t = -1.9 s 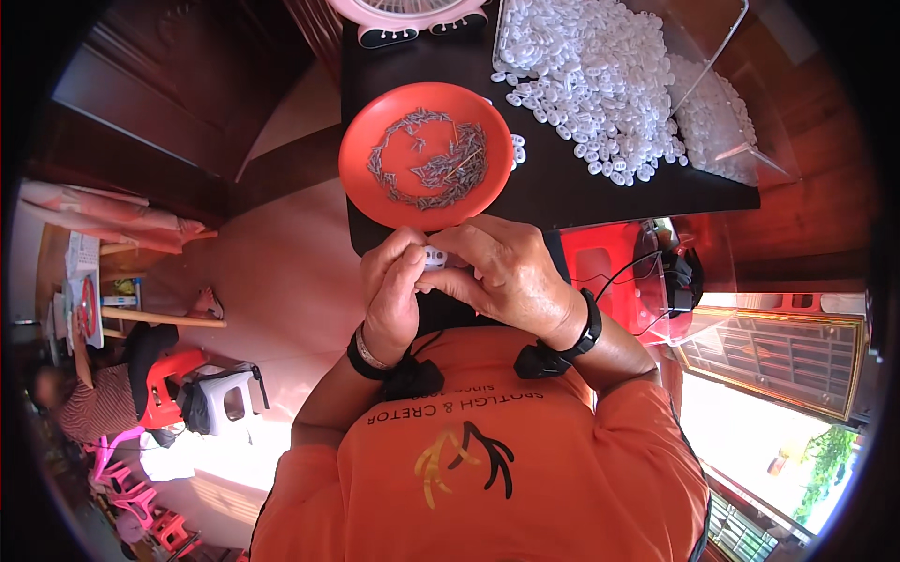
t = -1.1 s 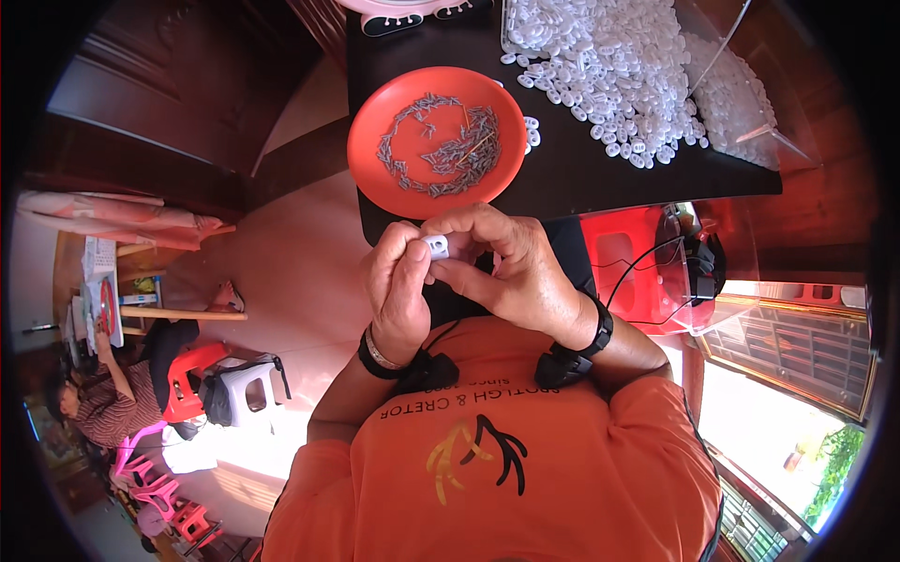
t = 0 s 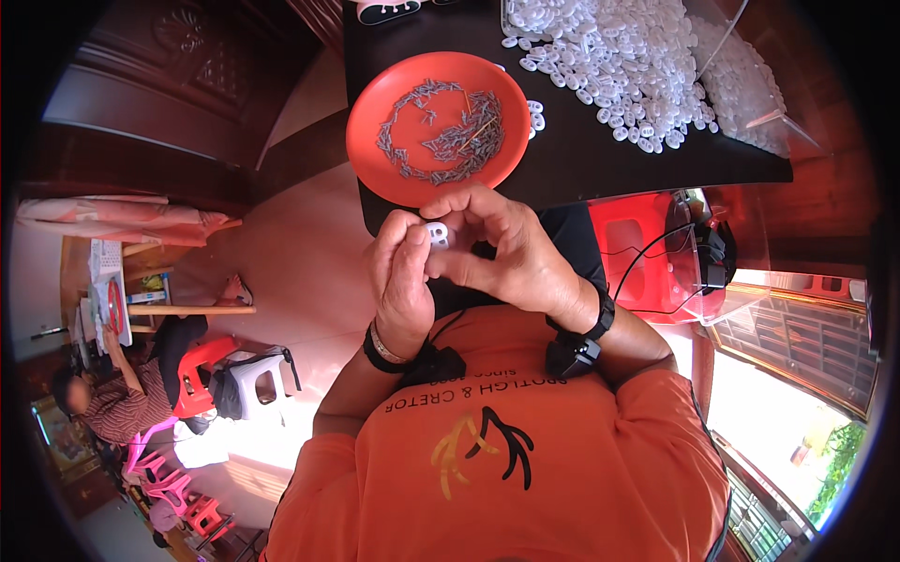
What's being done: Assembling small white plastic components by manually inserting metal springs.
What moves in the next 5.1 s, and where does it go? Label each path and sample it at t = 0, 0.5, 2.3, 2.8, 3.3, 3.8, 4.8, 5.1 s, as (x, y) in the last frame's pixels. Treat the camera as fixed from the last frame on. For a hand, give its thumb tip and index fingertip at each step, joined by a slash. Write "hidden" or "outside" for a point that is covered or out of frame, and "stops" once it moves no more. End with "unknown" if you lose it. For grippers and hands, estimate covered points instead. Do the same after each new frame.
white oval plastic shell: (436, 230) (441, 239) (453, 246) (431, 234) (422, 230) (437, 235) stops
white oval plastic shell: (439, 240) hidden hidden (446, 257) (443, 255) (444, 254) hidden hidden
left hand: (417, 222)/(432, 244) (420, 226)/(429, 253) (433, 237)/(443, 253) (417, 228)/(429, 248) (408, 227)/(424, 244) (428, 233)/(430, 255) (435, 238)/(432, 257) (435, 237)/(432, 257)
right hand: (436, 263)/(430, 214) (435, 264)/(437, 227) (445, 268)/(446, 231) (450, 263)/(463, 262) (449, 259)/(457, 261) (451, 259)/(461, 260) stops

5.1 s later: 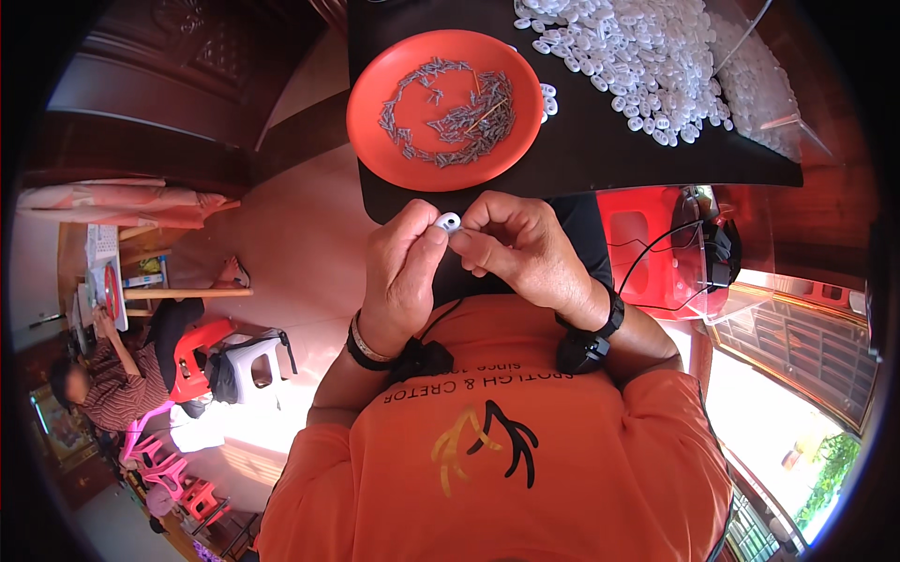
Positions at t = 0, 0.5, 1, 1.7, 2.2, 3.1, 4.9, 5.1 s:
white oval plastic shell: (447, 222) (450, 226) (467, 238) (466, 242) (464, 253) (455, 248) hidden hidden
white oval plastic shell: hidden (460, 237) hidden hidden hidden (457, 257) hidden hidden
left hand: (439, 224)/(434, 244) (440, 222)/(438, 248) (451, 225)/(448, 258) (450, 231)/(446, 268) (444, 239)/(456, 268) (438, 232)/(446, 259) (466, 233)/(468, 260) (464, 230)/(464, 257)
right hand: (458, 243)/(469, 245) (449, 267)/(467, 231) (453, 267)/(470, 231) (454, 268)/(468, 233) (452, 283)/(461, 243) (456, 278)/(458, 243) unknown

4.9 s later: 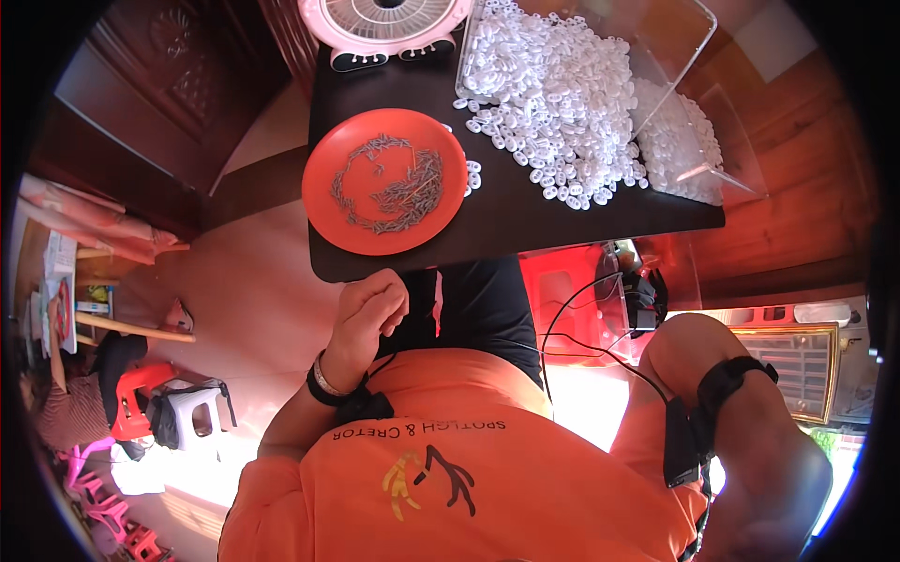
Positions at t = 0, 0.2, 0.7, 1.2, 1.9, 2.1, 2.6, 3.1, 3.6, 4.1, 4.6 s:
white oval plastic shell: hidden hidden hidden hidden hidden hidden (390, 222) (379, 237) (379, 277) (367, 279) (356, 281)
left hand: (396, 290)/(399, 314) (395, 288)/(395, 311) (390, 288)/(392, 314) (378, 285)/(381, 314) (375, 288)/(380, 314) (381, 276)/(386, 301) (380, 223)/(392, 238) (378, 241)/(373, 254) (369, 270)/(380, 285) (377, 283)/(377, 293) (358, 282)/(362, 294)
right hand: outside outside (600, 143)/(598, 128) (518, 146)/(514, 136) (543, 126)/(546, 121) (507, 145)/(505, 133) (409, 213)/(400, 199) (387, 243)/(385, 235) (396, 277)/(388, 270) (393, 299)/(374, 273) (393, 164)/(390, 157)

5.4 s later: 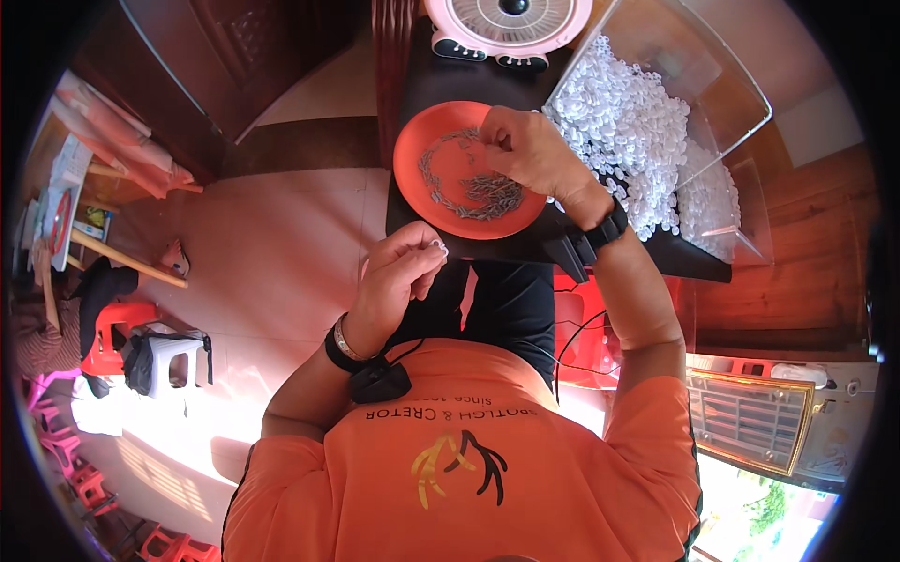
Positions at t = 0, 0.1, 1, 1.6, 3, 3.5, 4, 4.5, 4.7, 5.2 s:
white oval plastic shell: (440, 247) (449, 242) (473, 243) (471, 246) (441, 247) (454, 254) (474, 256) (457, 251) (457, 251) (454, 242)
small gray metal spring: hidden hidden hidden (474, 238) (448, 240) (461, 248) (483, 251) (464, 245) (463, 244) (460, 236)
white oval plastic shell: hidden hidden hidden hidden (561, 202) (566, 203) (515, 221) (481, 231) (478, 230) (472, 227)
left hand: (437, 247)/(437, 261) (445, 243)/(446, 256) (473, 243)/(466, 261) (473, 242)/(463, 264) (436, 245)/(438, 262) (452, 251)/(449, 269) (476, 253)/(469, 271) (455, 248)/(453, 264) (453, 245)/(453, 259) (447, 239)/(449, 255)
right hand: (488, 152)/(490, 141) (497, 159)/(493, 147) (483, 234)/(483, 240) (482, 230)/(484, 237) (568, 201)/(571, 195) (561, 209)/(566, 200) (525, 220)/(517, 208) (490, 233)/(475, 215) (471, 244)/(458, 235) (477, 232)/(465, 222)

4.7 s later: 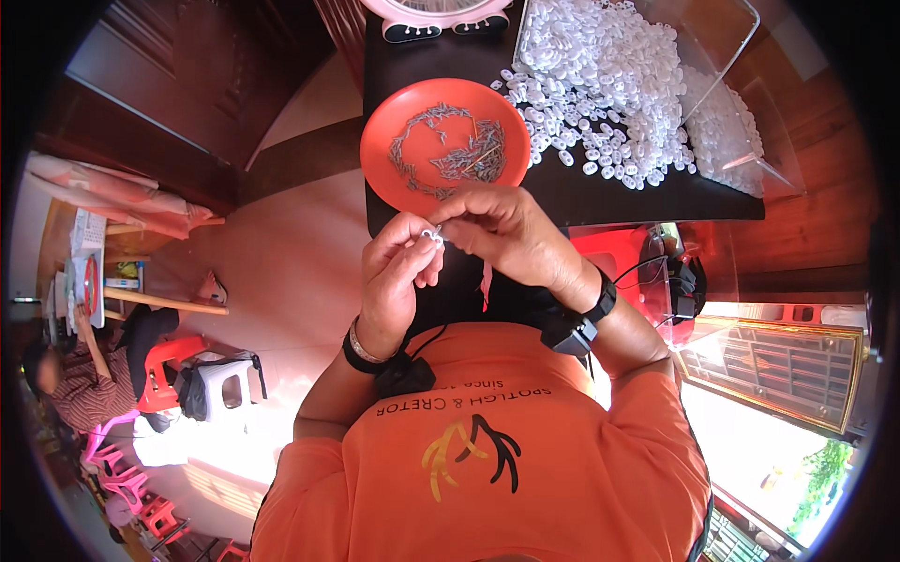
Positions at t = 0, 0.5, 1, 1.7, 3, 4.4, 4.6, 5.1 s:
white oval plastic shell: (451, 212) (445, 210) (439, 215) (441, 217) (448, 231) hidden hidden hidden
right hand: (448, 227)/(432, 221) (452, 213)/(438, 206) (450, 215)/(441, 207) (452, 219)/(443, 210) (446, 254)/(442, 217) (614, 118)/(612, 109) (577, 140)/(569, 128) (573, 130)/(573, 128)

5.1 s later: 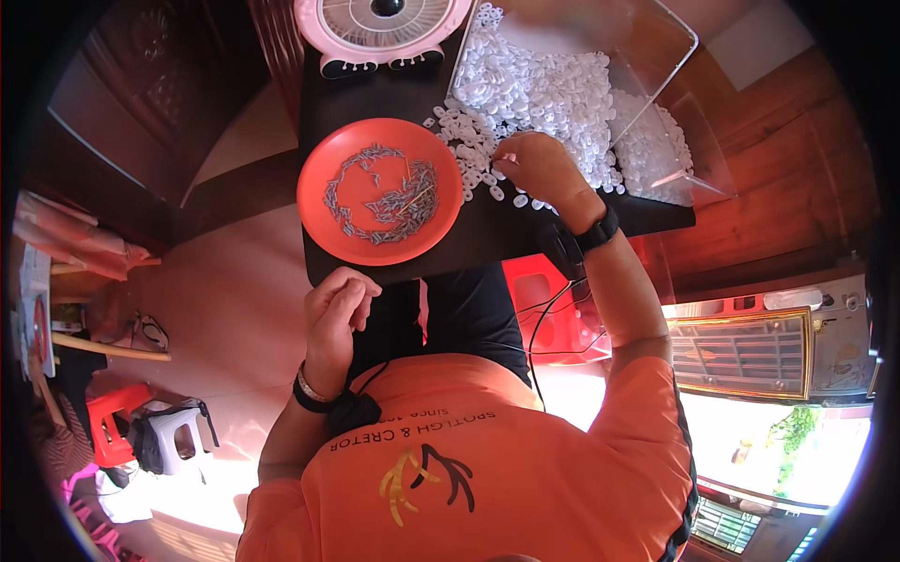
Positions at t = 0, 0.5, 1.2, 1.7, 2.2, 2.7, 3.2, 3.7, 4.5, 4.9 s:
orange plastic plate: (380, 191) (380, 191) (380, 191) (380, 191) (380, 191) (380, 191) (379, 191) (405, 184) (412, 174) (412, 174)
white oval plastic shell: (509, 157) (468, 187) (384, 255) (384, 275) (354, 282) (309, 243) (318, 230) (353, 243) (419, 115) (413, 117)
small gray metal spring: hidden hidden hidden hidden hidden hidden hidden hidden (435, 94) (419, 113)
right hand: (503, 164)/(503, 161) (504, 147)/(504, 146) (400, 251)/(399, 250) (399, 281)/(400, 272) (394, 200)/(391, 186) (395, 176)/(389, 167) (366, 186)/(358, 181) (453, 171)/(453, 162) (443, 84)/(442, 94) (427, 104)/(425, 112)

